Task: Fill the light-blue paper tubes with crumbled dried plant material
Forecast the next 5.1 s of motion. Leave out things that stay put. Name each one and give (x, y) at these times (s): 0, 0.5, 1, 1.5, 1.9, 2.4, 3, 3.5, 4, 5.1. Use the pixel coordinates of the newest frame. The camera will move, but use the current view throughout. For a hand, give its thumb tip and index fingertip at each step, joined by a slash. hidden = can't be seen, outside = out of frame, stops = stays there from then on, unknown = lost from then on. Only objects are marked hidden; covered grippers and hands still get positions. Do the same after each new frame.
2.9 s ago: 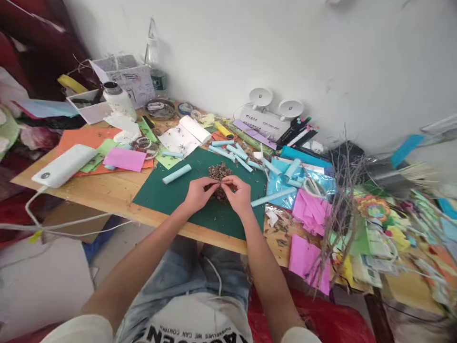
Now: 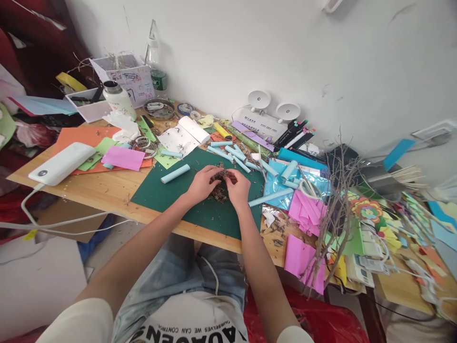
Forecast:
left hand: (218, 180)/(224, 171) (210, 181)/(213, 167) (215, 179)/(221, 166) (219, 177)/(225, 166) (223, 180)/(224, 171) (220, 181)/(221, 175) (216, 180)/(218, 180) (216, 180)/(218, 177) stops
right hand: (228, 177)/(226, 170) (235, 175)/(233, 172) (235, 176)/(233, 172) (235, 176)/(232, 173) (225, 178)/(224, 176) (222, 179)/(223, 176) (221, 182)/(218, 184) (221, 182)/(219, 185) (228, 178)/(224, 181) (220, 184)/(224, 191)

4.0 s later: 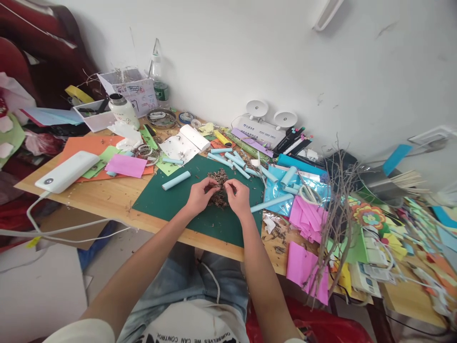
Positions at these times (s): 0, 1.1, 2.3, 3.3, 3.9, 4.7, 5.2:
left hand: (219, 188)/(218, 184) (215, 183)/(215, 184) (219, 187)/(220, 187) (221, 190)/(220, 186) (218, 184)/(219, 186) (221, 189)/(223, 190) (206, 179)/(213, 177)
right hand: (228, 184)/(224, 187) (221, 190)/(225, 196) (223, 187)/(220, 187) (224, 186)/(221, 188) (224, 186)/(223, 189) (224, 187)/(223, 189) (222, 182)/(221, 174)

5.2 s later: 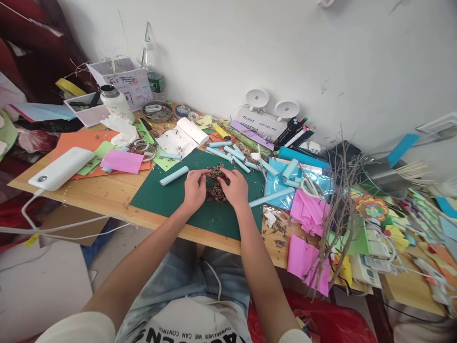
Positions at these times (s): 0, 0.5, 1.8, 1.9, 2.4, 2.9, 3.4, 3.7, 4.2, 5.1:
left hand: (204, 174)/(211, 172) (202, 174)/(209, 171) (216, 182)/(220, 178) (216, 182)/(220, 178) (214, 180)/(218, 179) (212, 180)/(214, 180) (211, 178)/(213, 179) (212, 178)/(214, 178) (215, 180)/(217, 179) (213, 182)/(218, 180)
right hand: (220, 177)/(220, 169) (223, 175)/(222, 172) (219, 179)/(219, 176) (219, 179)/(218, 180) (219, 180)/(219, 178) (219, 181)/(213, 182) (218, 182)/(217, 183) (215, 187)/(218, 186) (222, 180)/(217, 180) (223, 181)/(218, 183)

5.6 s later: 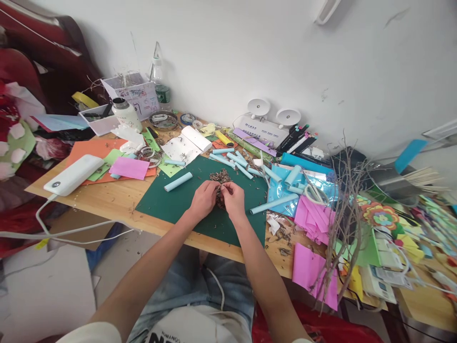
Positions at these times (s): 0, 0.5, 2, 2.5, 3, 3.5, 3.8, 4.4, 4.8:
left hand: (215, 189)/(221, 187) (213, 182)/(216, 181) (219, 186)/(220, 183) (215, 183)/(218, 183) (218, 185)/(219, 183) (216, 184)/(218, 182) (218, 184)/(218, 184) (215, 181)/(219, 178) (216, 183)/(218, 186)

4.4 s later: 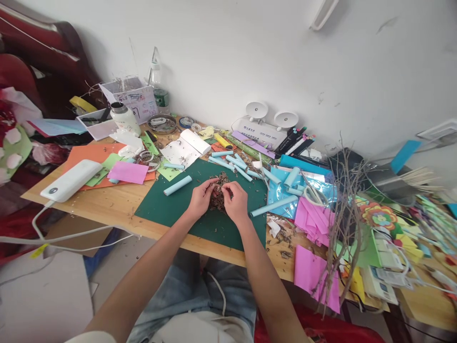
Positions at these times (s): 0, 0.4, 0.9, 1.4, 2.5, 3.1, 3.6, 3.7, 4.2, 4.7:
left hand: (215, 185)/(219, 181) (216, 187)/(218, 189) (218, 188)/(220, 187) (217, 188)/(219, 191) (218, 188)/(218, 185) (218, 189)/(219, 187) (217, 188)/(218, 186) (217, 188)/(218, 185) (217, 188)/(219, 188) (203, 187)/(208, 182)
right hand: (226, 188)/(222, 190) (223, 190)/(219, 192) (224, 189)/(218, 188) (223, 189)/(220, 189) (224, 187)/(221, 186) (221, 190)/(216, 186) (220, 190)/(217, 186) (221, 189)/(217, 187) (221, 192)/(218, 194) (221, 195)/(217, 199)

